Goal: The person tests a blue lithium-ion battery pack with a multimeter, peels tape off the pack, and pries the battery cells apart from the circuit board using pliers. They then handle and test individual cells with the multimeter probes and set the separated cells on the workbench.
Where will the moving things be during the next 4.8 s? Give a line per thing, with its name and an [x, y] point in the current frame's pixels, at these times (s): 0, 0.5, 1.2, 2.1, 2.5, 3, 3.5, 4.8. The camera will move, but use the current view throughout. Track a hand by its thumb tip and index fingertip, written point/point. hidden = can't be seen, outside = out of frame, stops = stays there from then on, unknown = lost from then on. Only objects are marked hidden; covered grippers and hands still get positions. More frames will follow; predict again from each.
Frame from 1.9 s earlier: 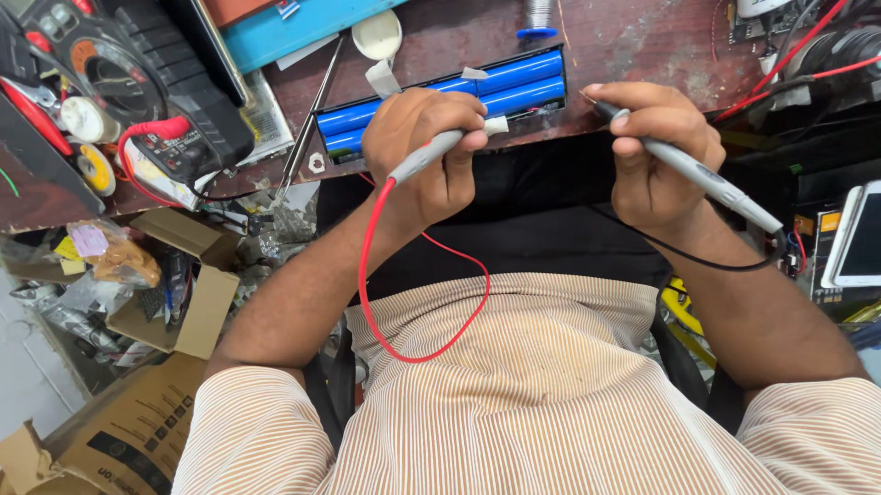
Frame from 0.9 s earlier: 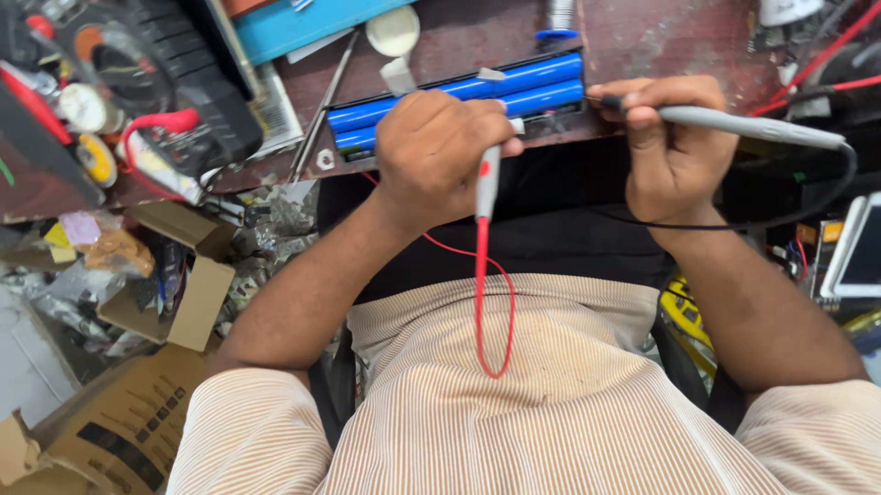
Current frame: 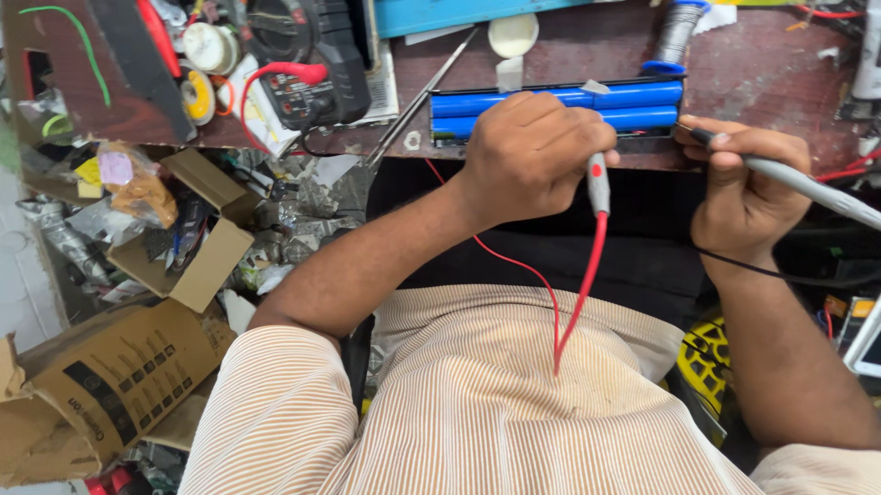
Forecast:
grey multimeter probe with red lead: [597, 176] [550, 139] [610, 156] [599, 130] [599, 136] [597, 137] [588, 215] [417, 293]
grey multimeter probe with black lead: [791, 176] [802, 174] [793, 176] [778, 153] [780, 151] [782, 157] [755, 170] hidden
left hand: [614, 149]/[597, 146] [602, 121]/[586, 105] [602, 122]/[613, 114] [594, 127]/[597, 112] [599, 128]/[601, 110] [597, 128]/[599, 110] [607, 171]/[593, 148] [512, 167]/[496, 127]
right hand: [718, 153]/[733, 141] [736, 152]/[745, 134] [731, 154]/[740, 141] [722, 129]/[731, 131] [726, 129]/[734, 133] [722, 129]/[731, 133] [698, 136]/[703, 139] [568, 310]/[558, 302]

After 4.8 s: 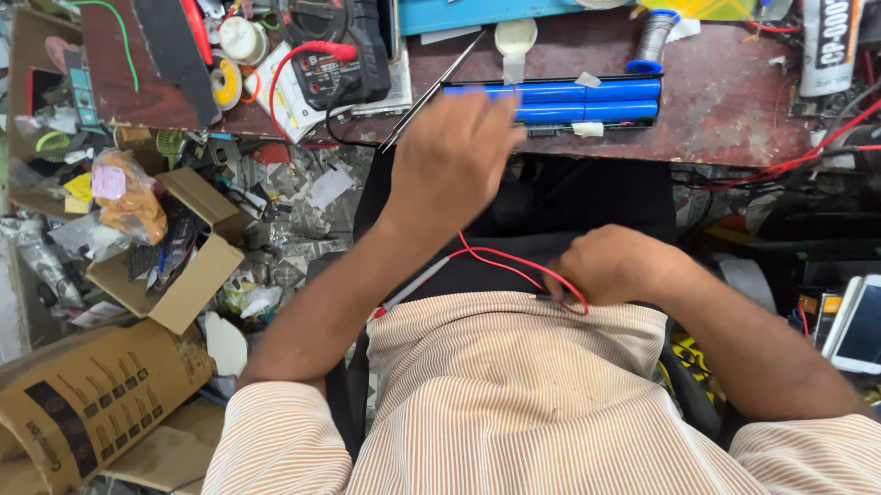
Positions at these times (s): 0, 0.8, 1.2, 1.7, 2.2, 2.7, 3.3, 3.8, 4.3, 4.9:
blue battery cell pack with circuit board: [552, 104] [555, 109] [555, 111] [553, 110] [558, 110] [557, 109] [556, 132] [561, 124] stops
black plastic battery casing: [552, 125] [554, 131] [552, 135] [551, 132] [559, 89] [558, 86] [557, 106] [563, 88] [575, 71] [576, 70]
strip of white masking tape: [588, 80] [588, 80] [588, 80] [588, 80] [594, 99] [593, 111] [592, 126] [600, 134] stops
strip of white masking tape: [513, 69] [522, 95] [523, 97] [522, 99] [525, 99] [531, 94] [523, 130] [527, 126] [527, 135] [529, 133]
left hand: [524, 140]/[510, 101] [510, 86]/[513, 79] [519, 86]/[509, 79] [527, 87]/[508, 81] [528, 85]/[514, 84] [532, 83]/[520, 79] [539, 149]/[509, 108] [526, 123]/[510, 104] [527, 115]/[509, 114] [512, 112]/[508, 106]
right hand: [569, 295]/[558, 289] [566, 137]/[600, 76] [565, 142]/[599, 81] [559, 141]/[591, 82] [582, 112]/[593, 82] [602, 85]/[602, 91] [580, 123]/[606, 117] [605, 113]/[600, 104] [607, 113]/[617, 123] [606, 112]/[599, 100]

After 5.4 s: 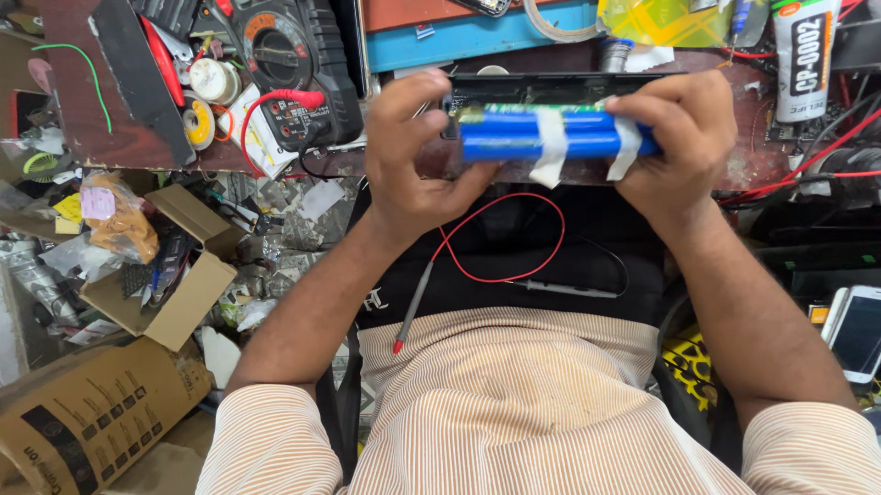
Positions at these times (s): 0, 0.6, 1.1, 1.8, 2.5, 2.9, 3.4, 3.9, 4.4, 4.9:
blue battery cell pack with circuit board: [553, 136] [596, 77] [624, 87] [701, 89] [586, 154] [567, 155] [553, 140] [546, 145] [544, 149] [535, 105]
black plastic battery casing: [548, 89] [544, 91] [489, 119] [485, 111] hidden hidden hidden hidden hidden hidden
strip of white masking tape: [625, 147] [641, 133] [656, 119] [732, 116] [633, 171] [610, 168] [587, 167] [587, 167] [584, 151] [568, 108]
strip of white masking tape: [551, 146] hidden hidden hidden [553, 153] [538, 192] [512, 170] [512, 170] [512, 161] [502, 105]
left hand: [503, 152]/[438, 108] [580, 187]/[511, 54] [510, 185]/[515, 89] [473, 116]/[461, 58] unknown
right hand: [599, 119]/[617, 106] [590, 144]/[590, 112] [616, 123]/[599, 112] [728, 96]/[684, 86] [555, 175]/[536, 171] [526, 195]/[511, 179] [546, 215]/[527, 196] [570, 184]/[591, 154] [587, 152]/[596, 143] [583, 99]/[591, 96]

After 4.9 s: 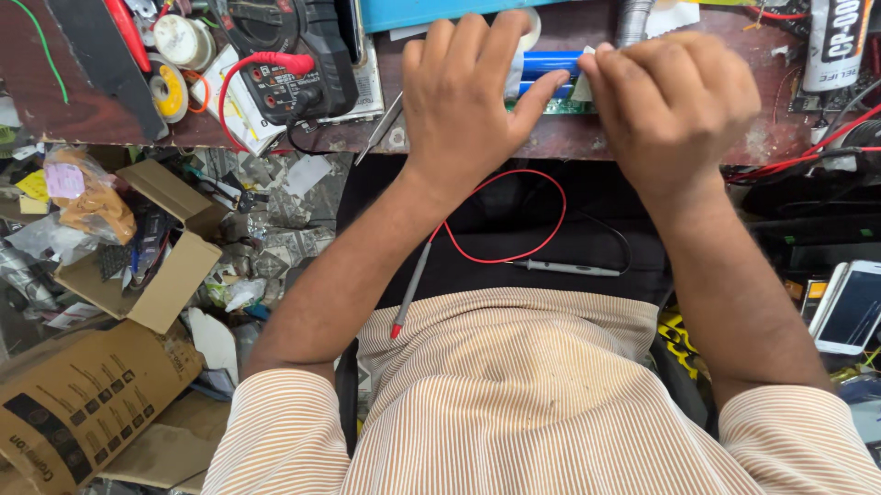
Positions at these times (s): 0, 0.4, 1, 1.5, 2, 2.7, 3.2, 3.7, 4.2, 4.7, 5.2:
blue battery cell pack with circuit board: [548, 71] [559, 76] [558, 77] [554, 76] [556, 81] [544, 88] [529, 78] [539, 69] [540, 68] [546, 61] [544, 58]
strip of white masking tape: [585, 76] [594, 80] [582, 138] [590, 180] [646, 119] [670, 130] [693, 141] stops
strip of white masking tape: [515, 71] [506, 90] [506, 90] [506, 90] [506, 90] [506, 84] [509, 89] [487, 119] [477, 110] [503, 124] [489, 104]
left hand: [566, 74]/[524, 22] [563, 82]/[531, 50] [560, 77]/[529, 53] [557, 82]/[525, 57] [560, 87]/[525, 59] [550, 82]/[527, 28] [506, 86]/[501, 87] [489, 136]/[472, 107] [466, 117]/[433, 75] [508, 178]/[505, 104] [510, 89]/[498, 74]
right hand: [601, 65]/[611, 62] [593, 86]/[604, 96] [577, 172]/[591, 190] [639, 177]/[647, 182] [692, 134]/[684, 122] [545, 119]/[555, 62] [541, 78]/[536, 61] [548, 72]/[538, 54] [551, 69]/[543, 53] [560, 62]/[553, 41] [534, 84]/[541, 34]

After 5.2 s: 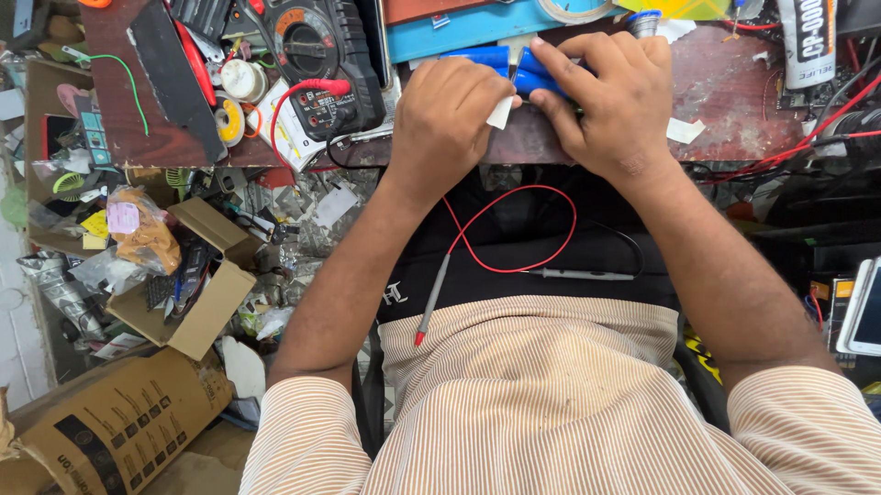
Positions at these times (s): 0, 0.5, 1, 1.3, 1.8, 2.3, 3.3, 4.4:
blue battery cell pack with circuit board: [546, 73] [546, 72] [545, 72] [546, 73] [550, 89] [549, 88] [555, 130] [552, 123]
strip of white masking tape: [500, 113] [498, 123] [489, 174] [463, 161] stops
left hand: [517, 100]/[506, 87] [520, 101]/[502, 92] [483, 170]/[490, 162] [465, 158]/[454, 151] [466, 117]/[483, 71] [483, 110]/[476, 76] [503, 167]/[492, 118] [499, 58]/[493, 63]
right hand: [539, 97]/[542, 53] [539, 94]/[539, 53] [543, 95]/[542, 53] [547, 95]/[548, 57] [740, 38]/[739, 20] [598, 134]/[605, 62] [602, 159]/[598, 126] [587, 148]/[624, 78]

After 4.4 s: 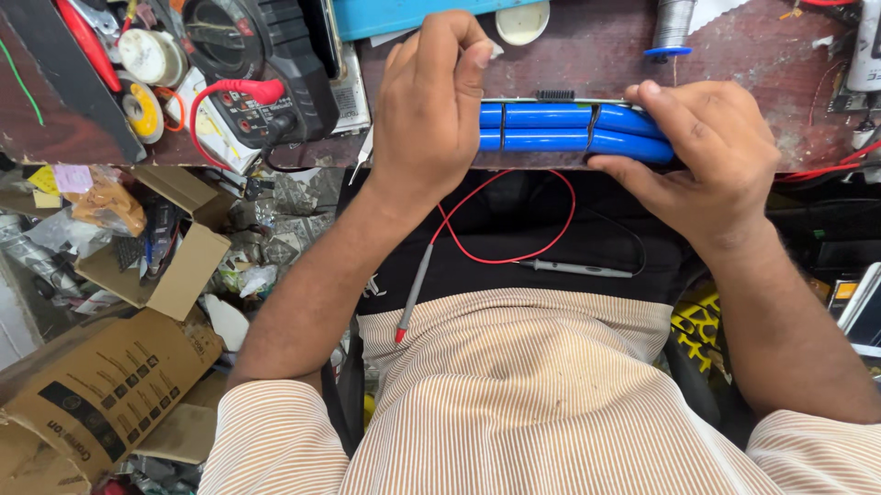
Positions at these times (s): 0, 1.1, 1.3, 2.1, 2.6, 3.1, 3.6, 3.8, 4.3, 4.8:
blue battery cell pack with circuit board: [548, 127] [549, 131] [549, 131] [556, 130] [555, 126] [553, 113] [564, 112] [563, 115] [559, 121] [558, 122]
left hand: [484, 47]/[476, 48] [437, 166]/[421, 160] [458, 186]/[428, 161] [547, 176]/[529, 99] [546, 158]/[517, 101] [543, 153]/[494, 120] [514, 161]/[502, 113] [492, 151]/[501, 105] [494, 158]/[505, 107] [546, 158]/[523, 102]
right hand: [588, 156]/[644, 85] [696, 157]/[720, 118] [711, 159]/[727, 133] [613, 166]/[639, 117] [619, 157]/[644, 117] [635, 127]/[656, 94] [662, 127]/[663, 101] [665, 127]/[667, 108] [653, 115]/[655, 93] [620, 133]/[615, 116]

